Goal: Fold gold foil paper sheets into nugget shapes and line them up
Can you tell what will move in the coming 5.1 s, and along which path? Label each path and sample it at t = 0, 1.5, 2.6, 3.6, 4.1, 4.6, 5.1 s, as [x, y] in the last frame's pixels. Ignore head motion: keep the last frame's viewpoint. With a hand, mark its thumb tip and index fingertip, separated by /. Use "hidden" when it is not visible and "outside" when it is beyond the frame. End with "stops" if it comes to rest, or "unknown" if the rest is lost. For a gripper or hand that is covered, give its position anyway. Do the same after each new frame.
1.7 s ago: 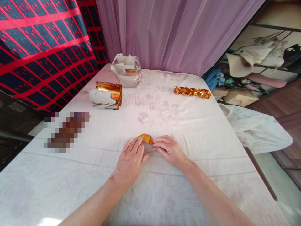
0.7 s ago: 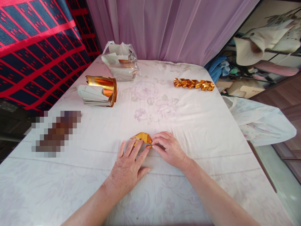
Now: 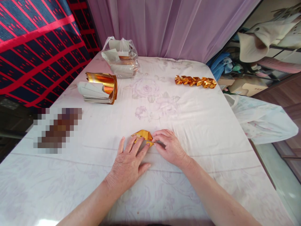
left hand: [151, 163]/[150, 145] [151, 161]/[149, 143] [144, 162]/[147, 148] [138, 149]/[143, 149] [136, 147]/[143, 140] [134, 142]/[140, 136] [136, 142]/[139, 140]
right hand: [157, 142]/[152, 143] [153, 142]/[150, 141] [155, 141]/[150, 141] [154, 141]/[149, 142] [151, 147]/[147, 144] [150, 146]/[147, 144] [148, 146]/[148, 144]

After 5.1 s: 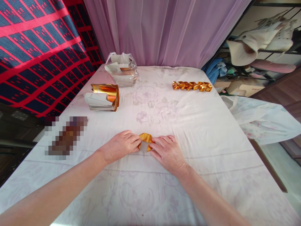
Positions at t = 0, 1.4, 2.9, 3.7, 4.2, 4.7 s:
left hand: [139, 146]/[141, 143] [139, 141]/[139, 141] [138, 146]/[141, 141] [136, 146]/[141, 140] [132, 148]/[138, 143] [133, 149]/[137, 146]
right hand: [150, 149]/[150, 147] [155, 143]/[152, 142] [149, 142]/[152, 143] [151, 143]/[146, 145] [140, 137]/[145, 139] [145, 133]/[144, 135]

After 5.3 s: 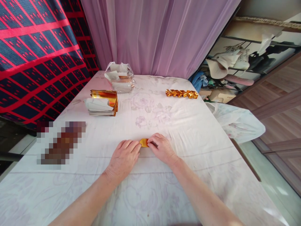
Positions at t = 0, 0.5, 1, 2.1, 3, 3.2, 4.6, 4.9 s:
gold foil paper sheet: [144, 143] [144, 142] [147, 143] [150, 144] [146, 143] [146, 143] [139, 145] [141, 144]
left hand: [138, 151]/[140, 147] [139, 151]/[144, 145] [144, 148]/[147, 141] [145, 145]/[147, 141] [136, 142]/[142, 142] [135, 143]/[141, 143] [133, 152]/[138, 150] [133, 153]/[138, 151]
right hand: [150, 143]/[148, 145] [149, 145]/[147, 143] [153, 151]/[150, 145] [158, 153]/[154, 146] [160, 153]/[154, 146] [160, 153]/[154, 147] [142, 140]/[143, 141] [145, 139]/[144, 140]

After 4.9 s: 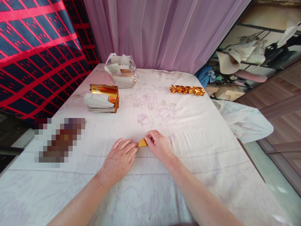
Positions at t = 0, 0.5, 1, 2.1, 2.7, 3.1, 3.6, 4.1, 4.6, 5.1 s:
gold foil paper sheet: [142, 143] [144, 142] [147, 141] [149, 130] [149, 131] [148, 126] [149, 124] [149, 125] [149, 127] [150, 129]
left hand: [135, 152]/[140, 150] [135, 151]/[139, 150] [135, 150]/[140, 147] [144, 130]/[141, 133] [143, 130]/[142, 131] [141, 127]/[142, 126] [141, 125]/[141, 124] [141, 124]/[141, 125] [142, 126]/[141, 129] [142, 127]/[141, 131]
right hand: [147, 138]/[146, 138] [150, 143]/[147, 145] [160, 146]/[153, 143] [156, 131]/[151, 130] [155, 131]/[151, 130] [155, 128]/[151, 126] [157, 126]/[152, 124] [157, 126]/[154, 126] [157, 127]/[154, 127] [157, 128]/[155, 130]

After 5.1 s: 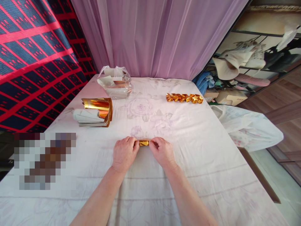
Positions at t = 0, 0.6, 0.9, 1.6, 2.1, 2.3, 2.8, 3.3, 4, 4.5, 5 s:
right hand: [152, 142]/[150, 144] [151, 142]/[150, 145] [151, 143]/[150, 145] [153, 143]/[151, 147] [153, 143]/[151, 147] [153, 144]/[152, 147] [153, 142]/[151, 145] [153, 142]/[151, 147] [155, 143]/[154, 149] stops

